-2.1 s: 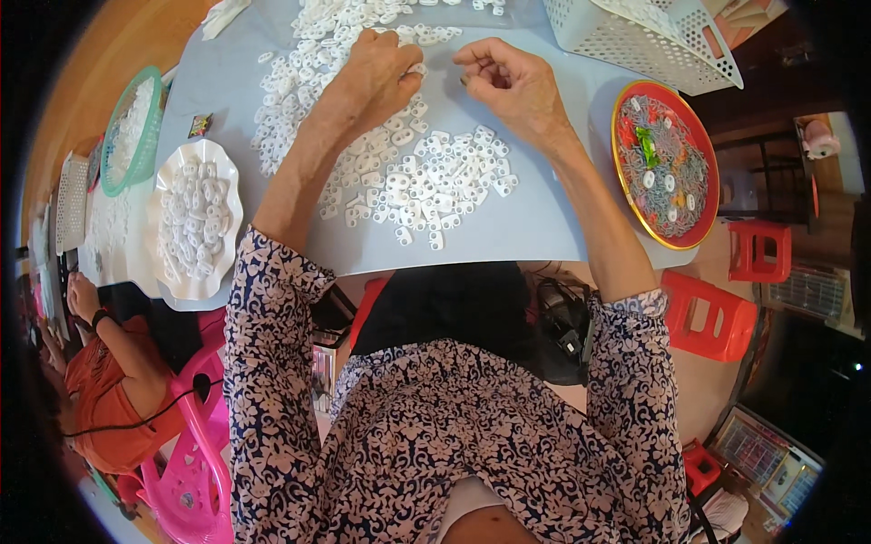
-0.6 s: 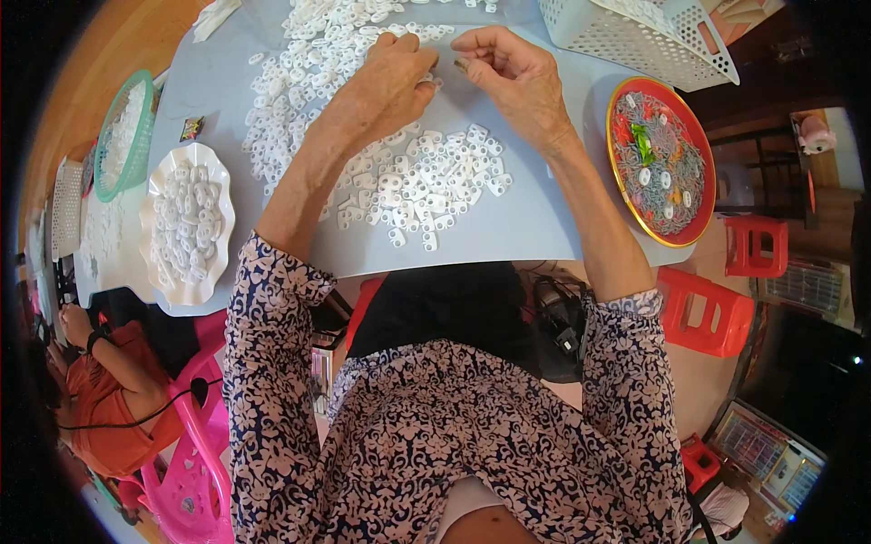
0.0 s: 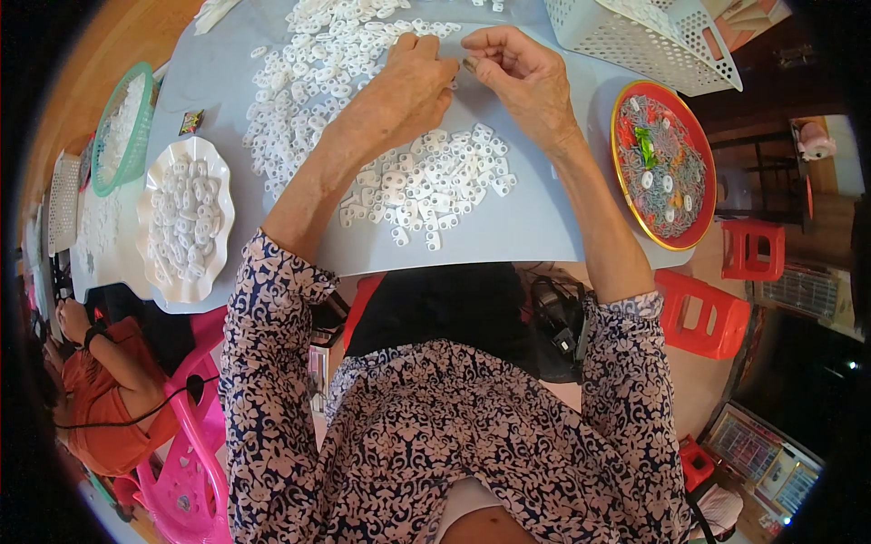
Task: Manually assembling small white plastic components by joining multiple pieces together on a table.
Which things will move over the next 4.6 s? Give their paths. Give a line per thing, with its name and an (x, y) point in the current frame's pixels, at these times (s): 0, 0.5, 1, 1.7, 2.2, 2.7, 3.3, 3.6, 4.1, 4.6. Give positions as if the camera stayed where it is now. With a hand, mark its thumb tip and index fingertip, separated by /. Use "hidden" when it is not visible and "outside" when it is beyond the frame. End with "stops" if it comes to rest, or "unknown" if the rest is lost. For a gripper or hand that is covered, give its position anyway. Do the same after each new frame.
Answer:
small white plastic piece with holes: (452, 84) (456, 55) (458, 54) (465, 60) (467, 61) (464, 54) (459, 58) (467, 61) (485, 49) (469, 57)
left hand: (440, 91)/(446, 80) (448, 58)/(461, 64) (450, 58)/(463, 66) (461, 65)/(467, 85) (466, 71)/(469, 90) (457, 63)/(471, 81) (454, 64)/(459, 85) (465, 69)/(465, 90) (421, 55)/(421, 57) (426, 80)/(429, 68)
right hand: (477, 63)/(466, 46) (482, 59)/(475, 40) (483, 60)/(476, 41) (485, 60)/(480, 43) (481, 58)/(477, 60) (474, 61)/(470, 59) (480, 57)/(474, 60) (481, 58)/(475, 64) (487, 50)/(481, 53) (474, 58)/(466, 59)

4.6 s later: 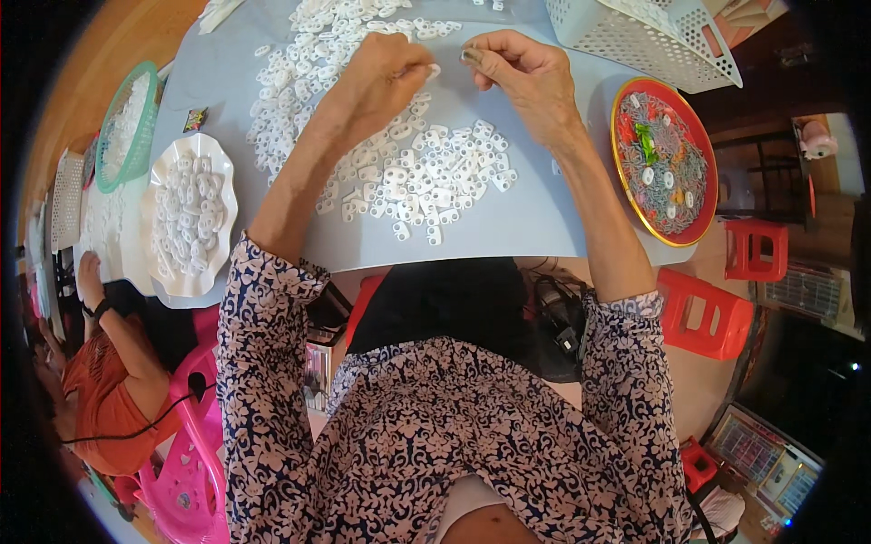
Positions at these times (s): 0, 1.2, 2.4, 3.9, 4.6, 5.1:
small white plastic piece with holes: (468, 53) (453, 68) (462, 62) (462, 56) stops
white oval plastic shell: (433, 69) (453, 57) (462, 61) (461, 55) (457, 53) (452, 48)
left hand: (425, 77)/(428, 64) (438, 56)/(447, 74) (443, 59)/(446, 89) (444, 57)/(450, 69) (442, 53)/(454, 59) (445, 61)/(449, 76)
right hand: (473, 54)/(465, 55) (469, 69)/(458, 48) (452, 77)/(461, 61) (463, 67)/(458, 36) (467, 67)/(463, 42) (469, 58)/(463, 63)

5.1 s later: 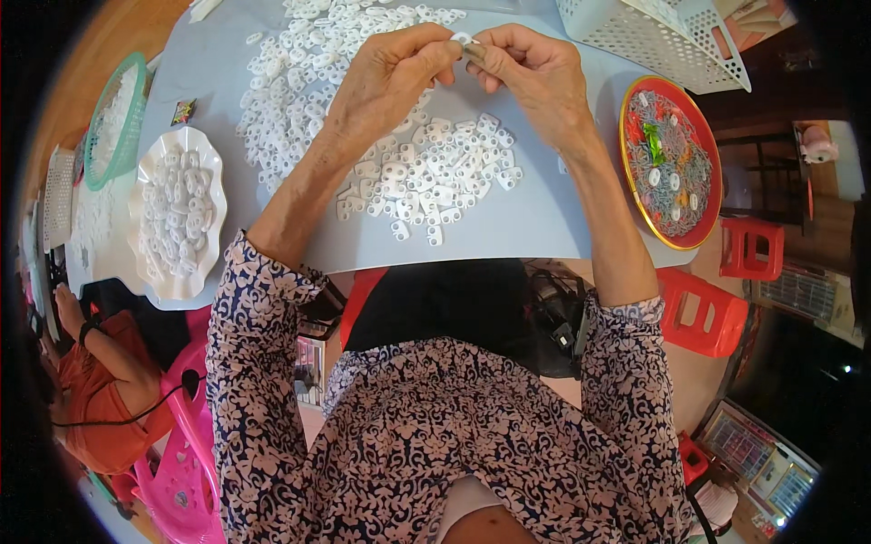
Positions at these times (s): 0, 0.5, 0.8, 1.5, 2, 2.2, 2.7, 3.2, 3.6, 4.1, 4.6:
white oval plastic shell: (460, 38) (436, 15) (449, 26) (450, 32) (453, 33) (453, 32) (453, 37) (464, 37) (449, 26) (456, 33) (464, 34)
left hand: (452, 51)/(455, 66) (428, 26)/(444, 43) (443, 36)/(456, 50) (433, 37)/(449, 58) (442, 38)/(450, 58) (441, 38)/(447, 56) (439, 39)/(445, 54) (448, 44)/(455, 67) (435, 30)/(442, 61) (438, 33)/(449, 65) (448, 36)/(450, 69)

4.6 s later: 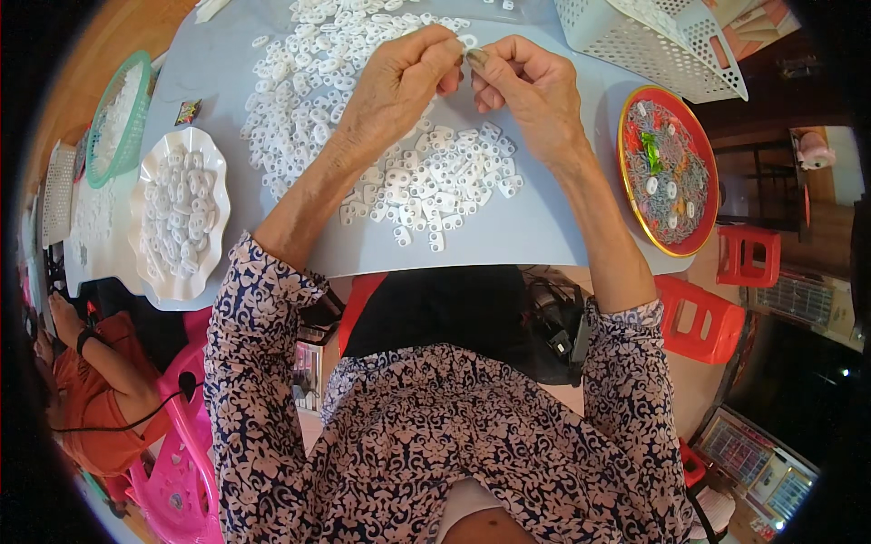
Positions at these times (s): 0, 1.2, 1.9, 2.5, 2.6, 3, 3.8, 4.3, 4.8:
white oval plastic shell: (467, 42) (467, 58) (470, 64) (466, 53) (466, 51) hidden hidden hidden hidden
small white plastic piece with holes: hidden hidden hidden hidden hidden hidden (460, 99) (449, 100) (453, 56)
left hand: (451, 44)/(452, 76) (448, 54)/(454, 77) (452, 58)/(455, 81) (451, 60)/(451, 82) (455, 63)/(453, 84) (411, 23)/(427, 36) (411, 25)/(425, 41) (421, 36)/(433, 52) (449, 61)/(451, 82)
right hand: (477, 56)/(473, 71) (457, 80)/(466, 48) (457, 78)/(474, 62) (473, 61)/(465, 55) (475, 57)/(468, 52) outside (472, 90)/(470, 85) (462, 97)/(462, 86) (469, 57)/(463, 50)

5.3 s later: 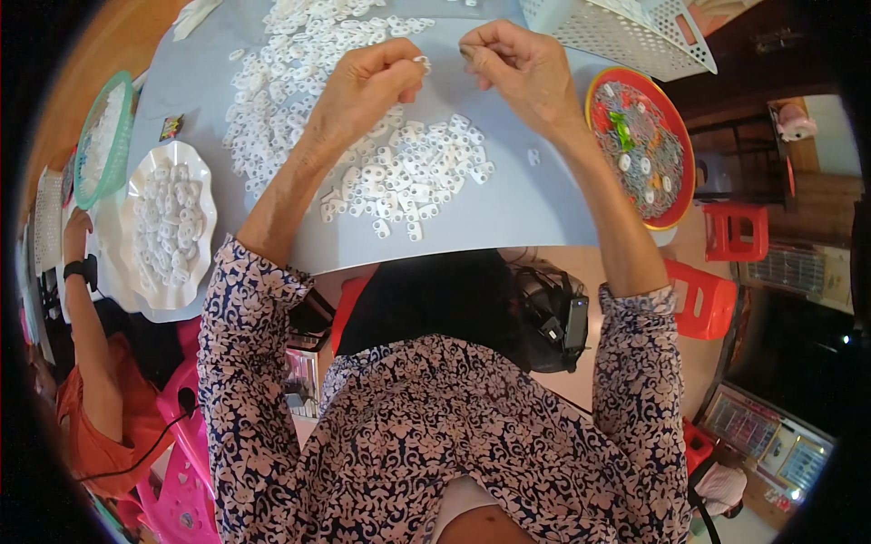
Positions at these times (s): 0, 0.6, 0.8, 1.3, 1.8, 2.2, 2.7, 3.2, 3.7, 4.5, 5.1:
small white plastic piece with holes: (422, 63) (420, 61) (419, 64) (423, 67) (422, 66) (420, 56) (428, 61) (433, 63) (434, 64) (437, 64) (441, 71)
left hand: (416, 69)/(419, 86) (415, 69)/(417, 86) (415, 72)/(418, 85) (419, 73)/(418, 90) (420, 72)/(419, 90) (412, 60)/(419, 77) (424, 66)/(428, 84) (428, 68)/(430, 86) (430, 69)/(432, 90) (430, 68)/(431, 91) (436, 78)/(432, 96)
right hand: (474, 54)/(468, 52) (533, 133)/(540, 133) (537, 137)/(541, 137) (533, 133)/(537, 133) (512, 119)/(518, 117) (450, 63)/(443, 55) (448, 58)/(442, 43) (448, 57)/(445, 41) (449, 56)/(444, 40) (449, 54)/(444, 50) (446, 58)/(444, 68)

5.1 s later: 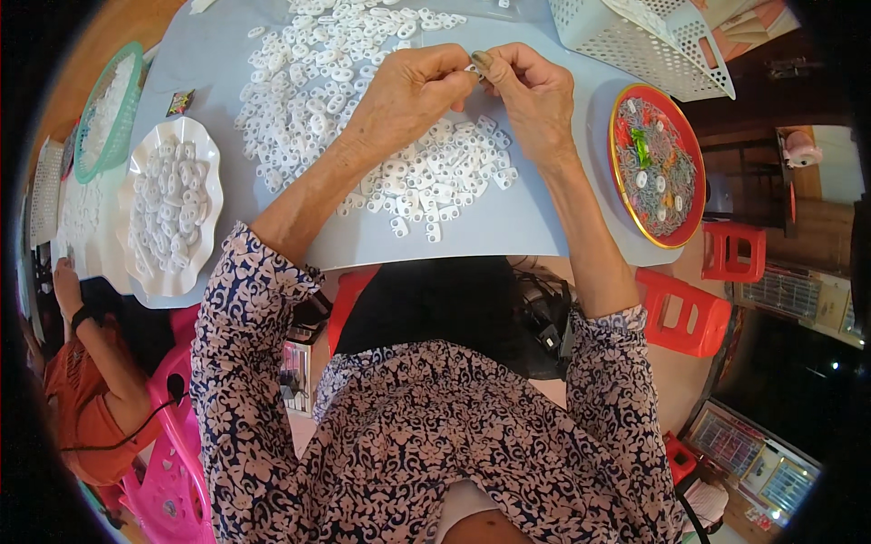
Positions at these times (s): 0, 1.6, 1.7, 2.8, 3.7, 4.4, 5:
white oval plastic shell: hidden (405, 76) (408, 76) (461, 59) (465, 62) (456, 53) (462, 61)
left hand: (468, 78)/(462, 95) (402, 78)/(403, 70) (406, 78)/(406, 70) (448, 54)/(465, 64) (447, 54)/(461, 56) (442, 51)/(457, 65) (447, 57)/(457, 75)
right hand: (481, 58)/(477, 68) (479, 71)/(471, 68) (479, 71)/(471, 68) (476, 67)/(465, 57) (480, 66)/(471, 57) (477, 75)/(474, 54) (475, 78)/(472, 59)

